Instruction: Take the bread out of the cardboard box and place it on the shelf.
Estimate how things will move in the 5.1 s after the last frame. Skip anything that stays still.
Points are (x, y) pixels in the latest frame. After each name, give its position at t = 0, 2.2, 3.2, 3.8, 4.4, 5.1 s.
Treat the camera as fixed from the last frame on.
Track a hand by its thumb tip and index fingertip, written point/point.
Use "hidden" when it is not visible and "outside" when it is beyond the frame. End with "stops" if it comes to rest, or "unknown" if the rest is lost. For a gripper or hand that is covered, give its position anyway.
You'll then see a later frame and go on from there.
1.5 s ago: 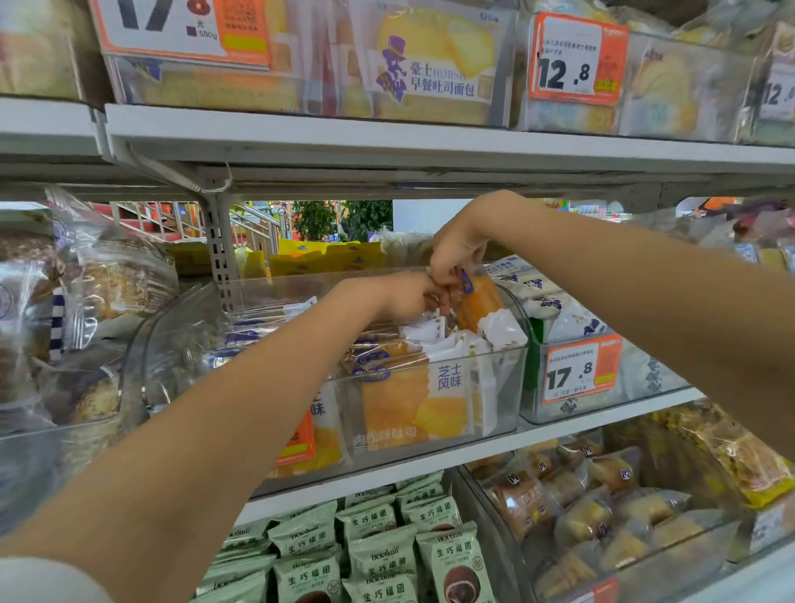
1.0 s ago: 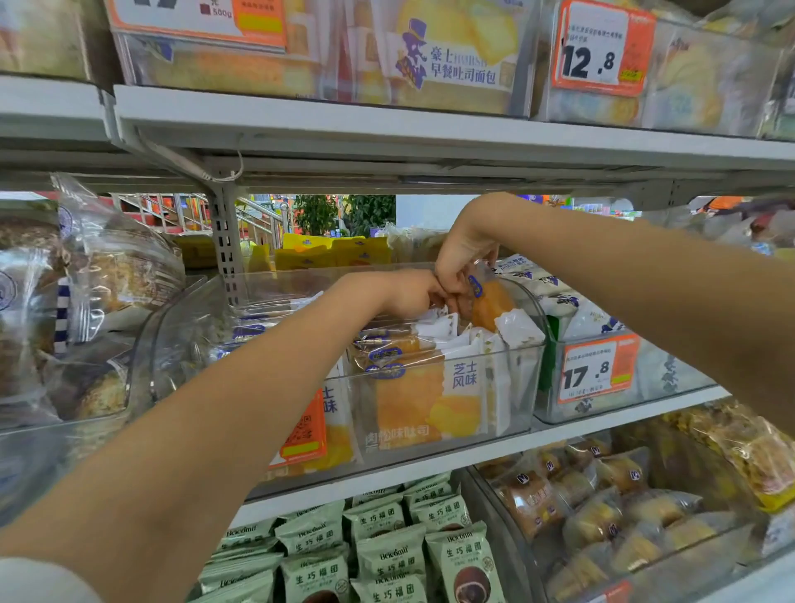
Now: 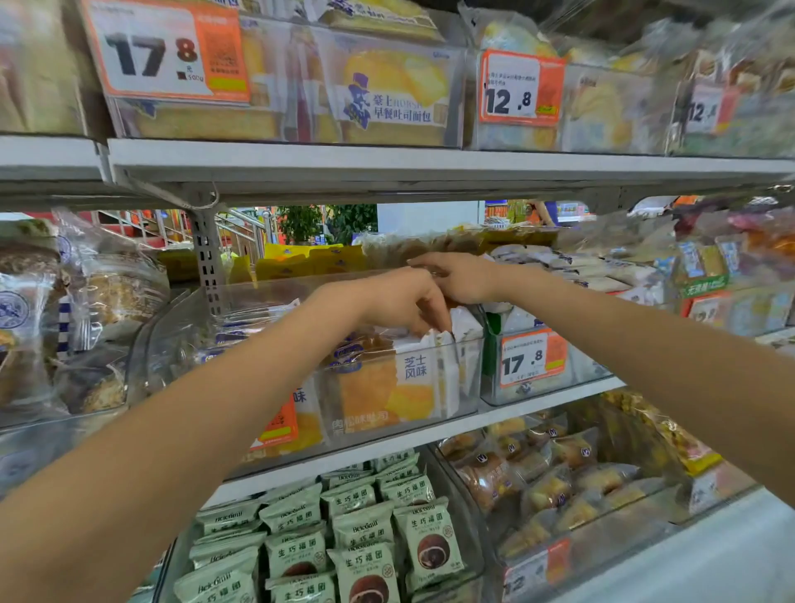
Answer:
orange and white bread packet: (465, 331) hidden hidden hidden hidden (466, 376)
left hand: (428, 331)/(450, 329) (385, 373)/(421, 371) outside outside outside outside
right hand: (420, 279)/(410, 259) (411, 311)/(407, 322) outside outside outside outside

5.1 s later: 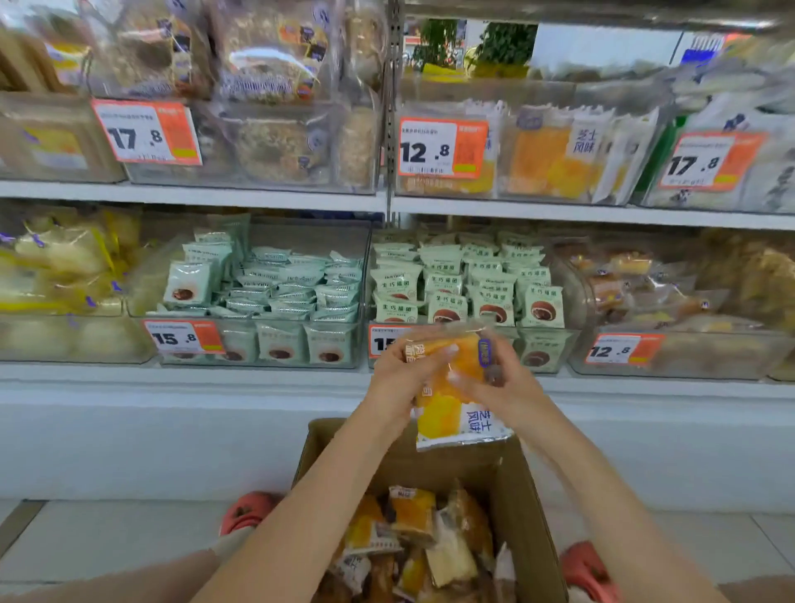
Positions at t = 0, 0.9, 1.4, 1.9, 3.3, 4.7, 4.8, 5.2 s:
orange and white bread packet: (456, 388) outside (492, 29) (436, 59) (441, 54) stops
orange and white bread packet: (470, 520) (470, 520) (470, 520) (470, 520) (470, 520) (486, 513) (482, 515) (420, 501)
left hand: (460, 354)/(449, 343) outside (482, 79)/(438, 106) (499, 101)/(448, 125) (454, 410)/(466, 393) (374, 546)/(381, 517) (391, 542)/(389, 508) (407, 500)/(407, 502)
right hand: (446, 370)/(459, 333) outside (535, 0)/(518, 2) (470, 17)/(466, 30) (499, 392)/(489, 388) (497, 501)/(499, 479) (493, 489)/(499, 475) outside/(380, 558)

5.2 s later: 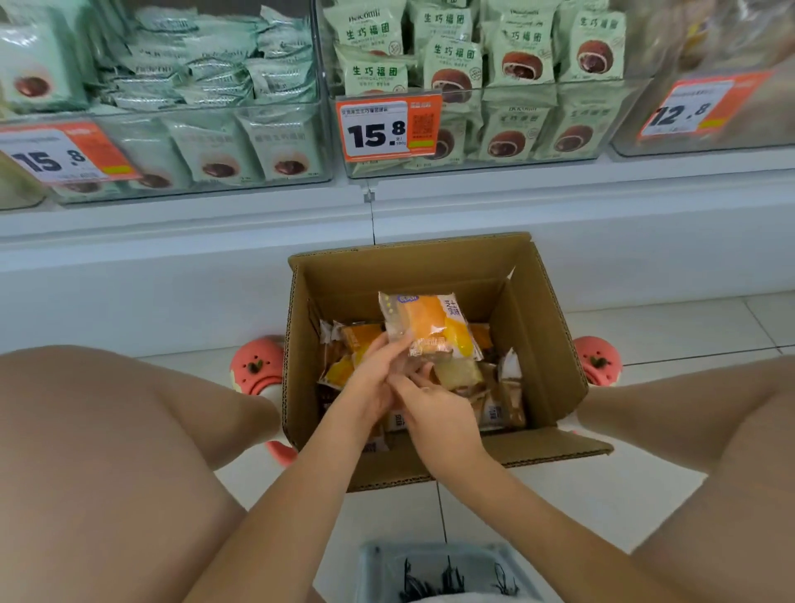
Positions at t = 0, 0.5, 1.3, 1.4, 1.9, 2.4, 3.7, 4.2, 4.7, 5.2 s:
orange and white bread packet: (429, 327) (438, 326) (447, 280) (455, 236) hidden hidden outside outside outside outside
orange and white bread packet: (458, 372) (458, 372) (458, 372) (458, 372) (458, 372) (458, 372) (458, 372) (458, 372) (458, 372) (455, 354)
left hand: (415, 328)/(415, 330) (405, 330)/(411, 317) (372, 230)/(371, 247) (377, 173)/(377, 202) unknown
right hand: (405, 419)/(393, 383) (479, 302)/(465, 316) (507, 259)/(490, 292) (527, 213)/(500, 239) unknown

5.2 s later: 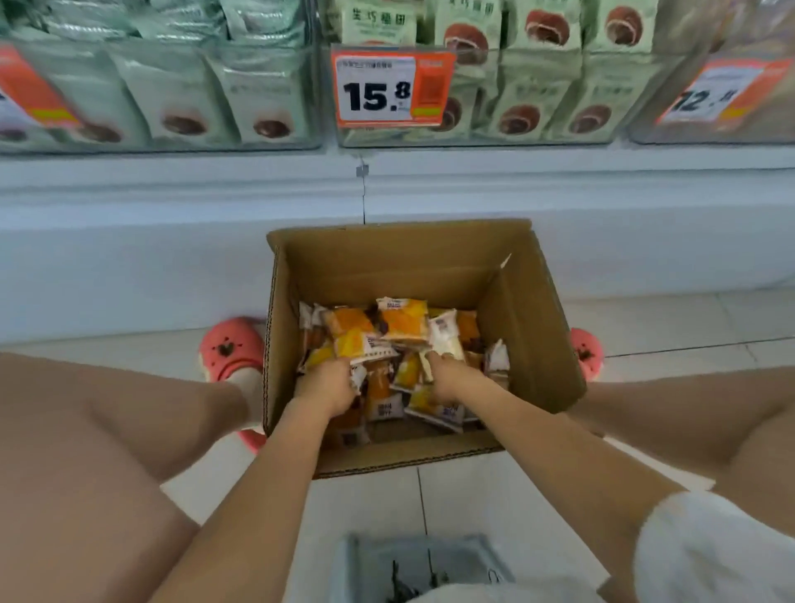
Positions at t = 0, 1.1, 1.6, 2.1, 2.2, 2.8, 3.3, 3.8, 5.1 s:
orange and white bread packet: (443, 344) (416, 342) (408, 354) (415, 337) (421, 306) outside hidden outside outside
left hand: (354, 371)/(351, 368) (401, 331)/(408, 345) (366, 354)/(375, 351) (379, 297)/(401, 316) (383, 266)/(414, 295) unknown
right hand: (433, 389)/(429, 353) (407, 350)/(435, 343) (472, 343)/(421, 357) (467, 276)/(459, 331) (474, 214)/(475, 281) unknown

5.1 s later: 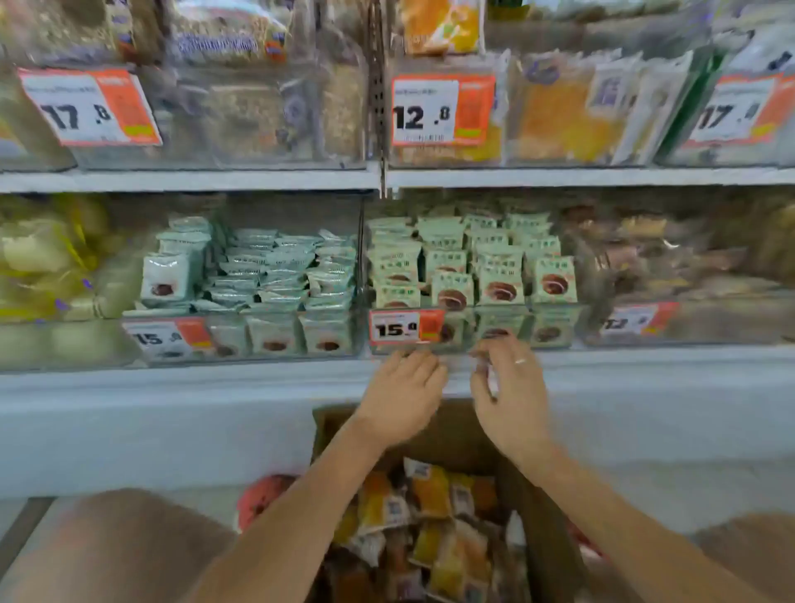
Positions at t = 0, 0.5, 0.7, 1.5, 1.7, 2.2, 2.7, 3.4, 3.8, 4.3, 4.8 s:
orange and white bread packet: (427, 489) (427, 489) (421, 487) (397, 505) (405, 550) (428, 545) (431, 486) (473, 147) outside (443, 12) outside
left hand: (433, 391)/(438, 376) (375, 539)/(376, 524) (373, 525)/(373, 516) (406, 498)/(402, 486) (417, 527)/(413, 513) (423, 516)/(425, 520) (367, 434)/(371, 461) (362, 61)/(364, 103) outside outside outside
right hand: (479, 362)/(470, 354) (436, 547)/(455, 507) (406, 509)/(457, 493) (391, 523)/(435, 473) (412, 481)/(407, 460) (437, 457)/(439, 475) (492, 448)/(484, 455) (553, 125)/(533, 148) outside outside outside

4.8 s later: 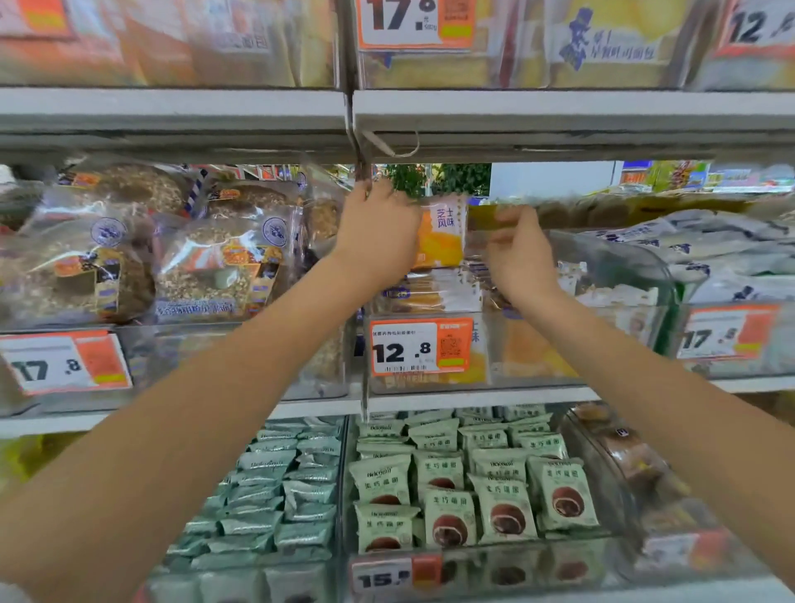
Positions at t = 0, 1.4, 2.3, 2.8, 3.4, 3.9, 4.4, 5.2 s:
orange and white bread packet: (432, 234) hidden hidden hidden hidden (419, 260) hidden hidden
orange and white bread packet: hidden outside outside outside outside (495, 364) (432, 238) (416, 239)
left hand: (407, 227)/(403, 216) outside outside outside outside (375, 321)/(359, 329) (433, 312)/(408, 298) (429, 311)/(408, 308)
right hand: (492, 242)/(495, 220) outside outside outside outside (537, 371)/(541, 346) (462, 233)/(466, 219) (426, 268)/(455, 219)

